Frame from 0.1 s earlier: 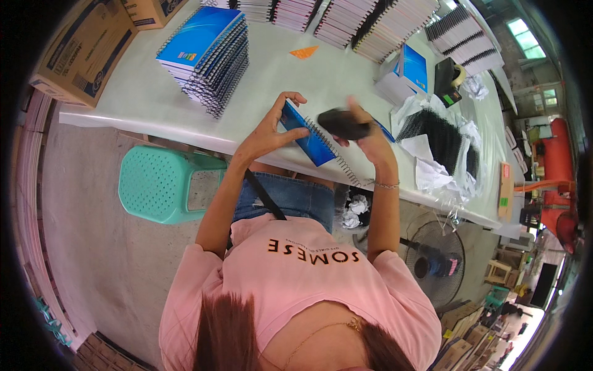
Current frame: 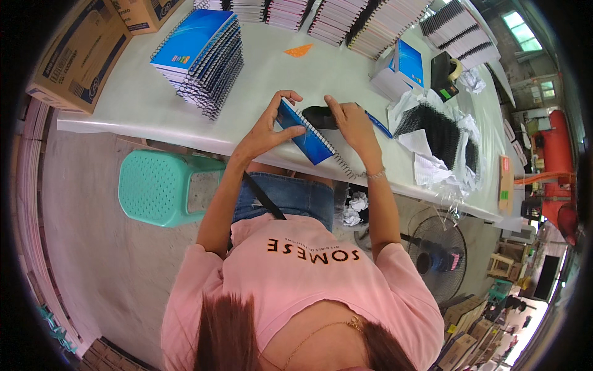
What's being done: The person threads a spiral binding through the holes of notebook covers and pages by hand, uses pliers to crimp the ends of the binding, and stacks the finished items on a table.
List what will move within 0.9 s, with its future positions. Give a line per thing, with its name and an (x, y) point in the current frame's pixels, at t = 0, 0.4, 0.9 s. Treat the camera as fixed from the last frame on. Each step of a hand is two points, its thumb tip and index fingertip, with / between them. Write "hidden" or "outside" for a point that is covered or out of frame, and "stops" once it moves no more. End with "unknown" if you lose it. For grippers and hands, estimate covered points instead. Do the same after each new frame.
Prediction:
black spiral binding coil: (329, 147) (326, 142) (318, 134)
right hand: (325, 103)/(335, 112) (334, 100)/(330, 97) (328, 110)/(328, 93)

